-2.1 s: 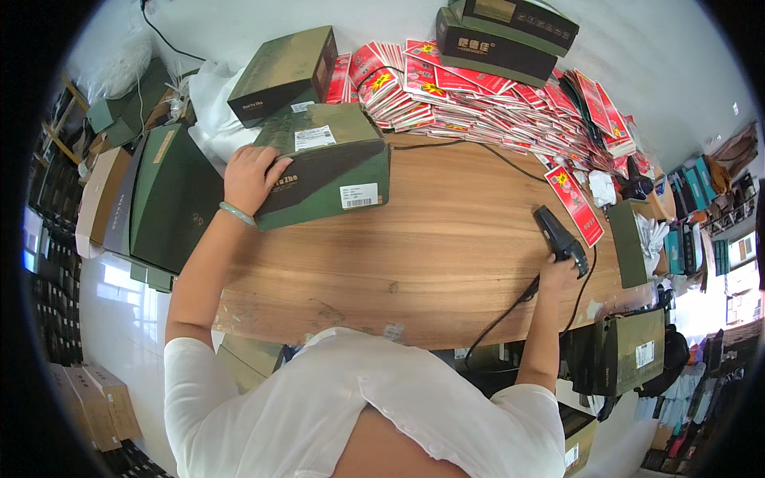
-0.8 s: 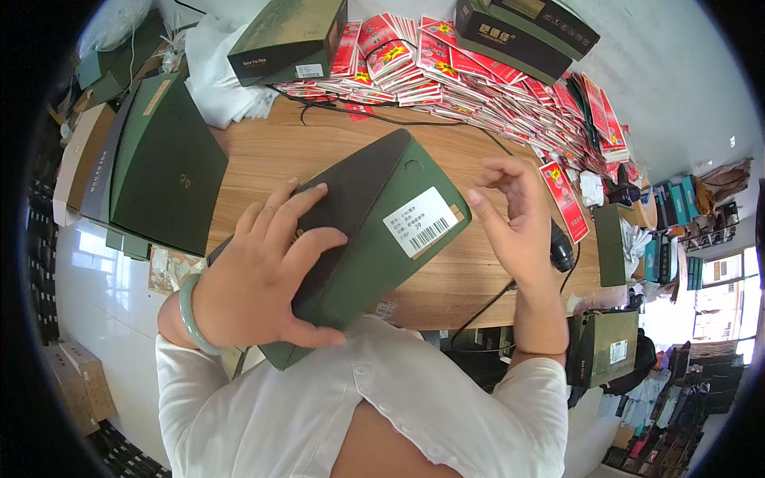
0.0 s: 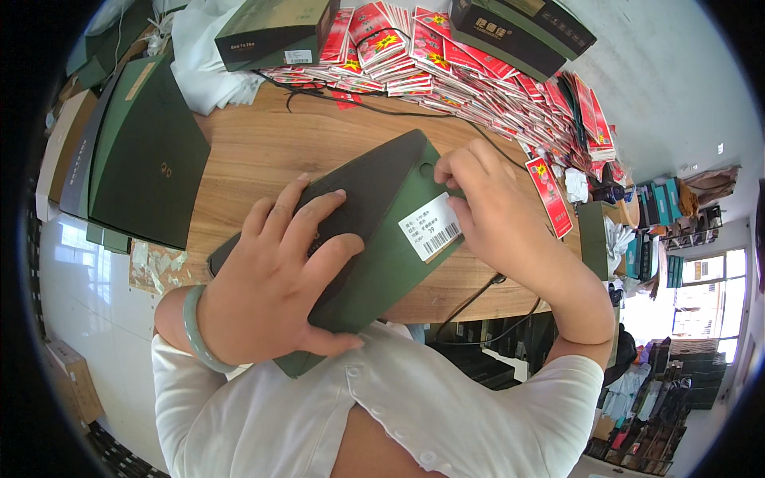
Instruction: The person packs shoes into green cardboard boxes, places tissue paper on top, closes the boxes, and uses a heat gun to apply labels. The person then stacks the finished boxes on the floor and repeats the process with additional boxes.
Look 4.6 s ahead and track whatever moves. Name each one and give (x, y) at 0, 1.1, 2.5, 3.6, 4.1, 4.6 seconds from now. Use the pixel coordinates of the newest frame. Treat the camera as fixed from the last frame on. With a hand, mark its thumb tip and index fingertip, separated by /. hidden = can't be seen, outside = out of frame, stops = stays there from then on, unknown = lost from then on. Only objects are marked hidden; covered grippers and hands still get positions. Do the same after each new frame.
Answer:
green shoe box: (349, 245) (359, 252) (358, 250) (358, 248) (322, 247) (179, 449)
white barcode label: (430, 227) (444, 236) (442, 237) (458, 246) (501, 193) (375, 128)
left hand: (345, 335)/(347, 248) (353, 338)/(362, 248) (354, 339)/(363, 249) (352, 334)/(367, 251) (318, 337)/(336, 232) outside/(160, 473)
right hand: (461, 209)/(444, 180) (468, 207)/(451, 189) (470, 225)/(477, 221) (497, 240)/(508, 237) (491, 218)/(494, 180) (374, 153)/(362, 127)

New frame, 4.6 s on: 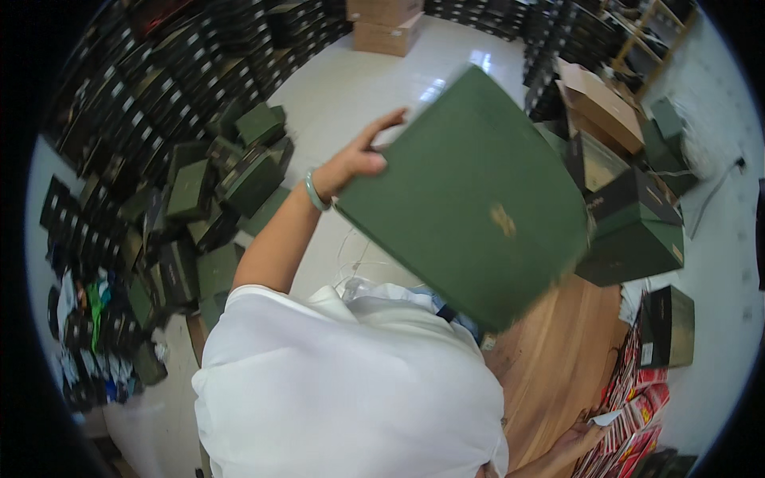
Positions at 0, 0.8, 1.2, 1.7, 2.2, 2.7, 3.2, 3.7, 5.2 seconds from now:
green shoe box: (469, 197) (203, 179) hidden hidden hidden hidden hidden hidden hidden
white barcode label: (606, 418) (573, 430) (522, 460) outside (592, 466) (586, 463) (586, 461) (587, 456) (585, 467)
green shoe box: (631, 229) (631, 229) (618, 227) (616, 237) (572, 379) (579, 387) (574, 389) (576, 386) (574, 392)
left hand: (382, 168)/(409, 119) (390, 158)/(387, 147) (621, 218)/(644, 173) (628, 245)/(670, 222) (580, 369)/(640, 390) (573, 434)/(612, 461) (572, 432)/(612, 455) (568, 428)/(581, 450) (551, 452)/(584, 475)
right hand: (601, 422)/(612, 410) (567, 426)/(579, 417) (521, 460)/(530, 460) (509, 477)/outside (589, 458)/(596, 476) (586, 449)/(594, 469) (576, 450)/(590, 466) (588, 463)/(587, 471) outside

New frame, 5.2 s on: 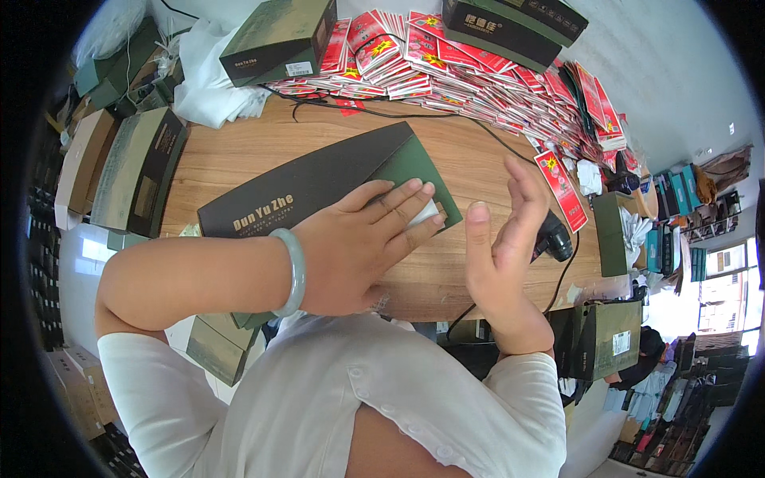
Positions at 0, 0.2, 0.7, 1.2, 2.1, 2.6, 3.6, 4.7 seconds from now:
white barcode label: (422, 214) (421, 219) (411, 224) (414, 228) (410, 227) (407, 223) (402, 217) (320, 161)
green shoe box: (329, 203) (325, 200) (320, 209) (322, 210) (329, 210) (324, 212) (325, 198) (279, 79)
left hand: (389, 286)/(435, 215) (376, 279)/(404, 223) (370, 299)/(398, 249) (371, 304)/(402, 252) (378, 285)/(367, 253) (391, 342)/(347, 341) (244, 251)/(274, 232) (226, 190)/(248, 170)
right hand: (466, 207)/(508, 162) (446, 209)/(459, 172) (439, 202)/(441, 191) (445, 210)/(443, 195) (417, 255)/(438, 173) (322, 216)/(347, 115) (440, 201)/(407, 185) (374, 61)/(361, 73)

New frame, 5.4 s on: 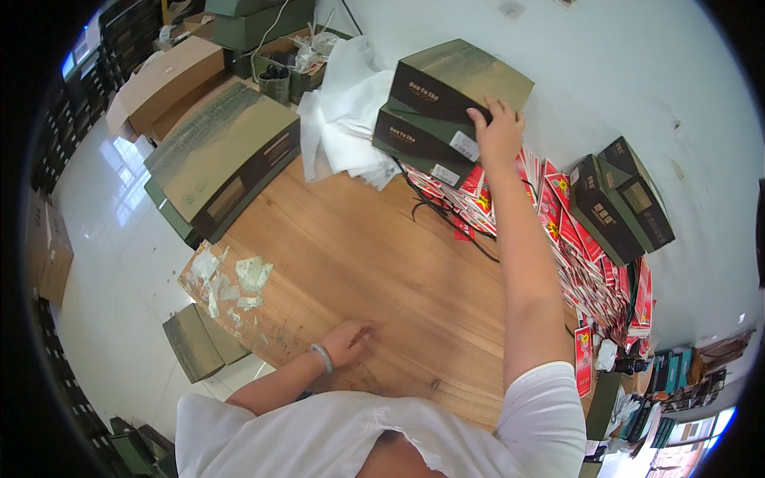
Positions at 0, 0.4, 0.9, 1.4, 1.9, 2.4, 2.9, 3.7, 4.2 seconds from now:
green shoe box: hidden hidden (228, 325) (228, 325) (228, 325) (226, 321) (251, 338) (247, 325) (216, 304)
left hand: (366, 340)/(373, 327) (371, 336)/(378, 326) (369, 336)/(375, 327) (256, 377)/(260, 375) (255, 360)/(263, 364) (266, 357)/(256, 353) (275, 369)/(272, 385) (270, 334)/(275, 347) (248, 290)/(232, 319)
right hand: (469, 112)/(487, 97) (468, 133)/(503, 109) (441, 351)/(450, 334) (388, 354)/(396, 334) (221, 301)/(205, 270) (217, 309)/(207, 270) (216, 308)/(206, 270) (222, 310)/(206, 274) (220, 311)/(205, 277)

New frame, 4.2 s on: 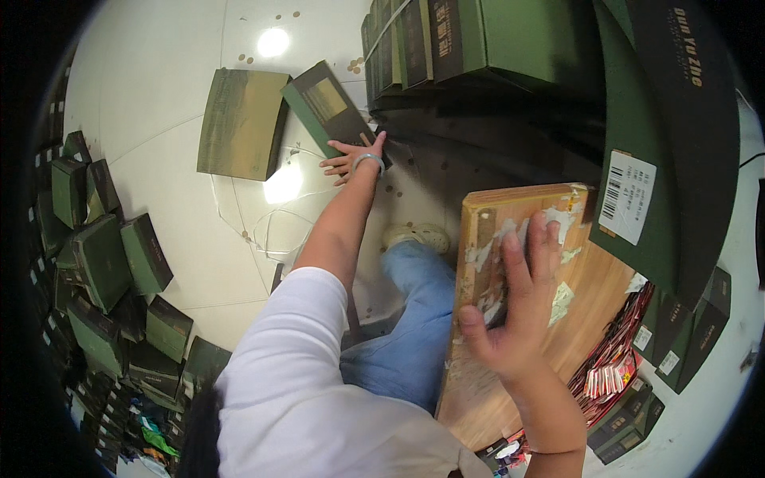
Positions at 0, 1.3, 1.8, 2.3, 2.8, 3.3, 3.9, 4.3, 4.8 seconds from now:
green shoe box: (335, 119) hidden (524, 393) (520, 330) (525, 405) (512, 363) (532, 441) (535, 403) (544, 319)
left hand: (384, 135)/(326, 142) (116, 429)/(83, 355) (574, 440)/(569, 398) (620, 304)/(633, 273) (507, 365)/(494, 326) (510, 362)/(508, 346) (497, 389)/(541, 371) (504, 387)/(539, 373) (497, 342)/(539, 321)
right hand: (455, 306)/(503, 232) (520, 405)/(512, 402) (497, 468)/(511, 445) (504, 454)/(508, 424) (487, 428)/(487, 409) (480, 466)/(479, 454) (566, 477)/(586, 463) (573, 408)/(566, 386) (475, 443)/(482, 445)

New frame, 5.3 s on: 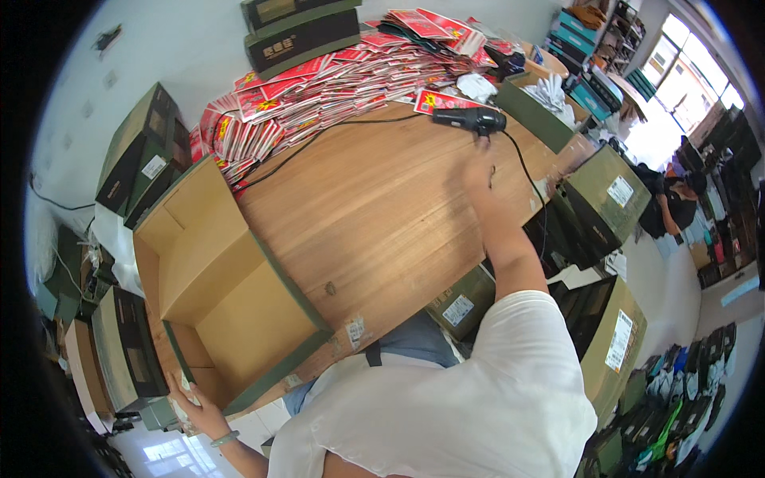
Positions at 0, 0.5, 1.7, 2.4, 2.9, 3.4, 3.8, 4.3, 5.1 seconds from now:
green shoe box: (227, 293) (231, 315) (246, 289) (245, 284) (242, 287) (220, 284) (177, 293) (180, 291) (235, 268)
green shoe box with shipping label: (463, 305) (463, 305) (465, 309) (457, 306) (462, 303) (468, 313) (480, 300) (473, 302) (461, 304)
left hand: (190, 384)/(170, 372) (286, 349)/(279, 321) (259, 333)/(248, 311) (261, 338)/(252, 313) (263, 343)/(258, 318) (249, 356)/(238, 333) (206, 381)/(194, 356) (209, 375)/(196, 349) (269, 339)/(265, 314)
right hand: (470, 157)/(478, 146) (409, 316)/(424, 293) (427, 330)/(436, 332) (433, 315)/(436, 323) (437, 300)/(436, 310) (452, 331)/(433, 329) (465, 290)/(481, 300) (446, 292)/(462, 294) (423, 298)/(443, 302)

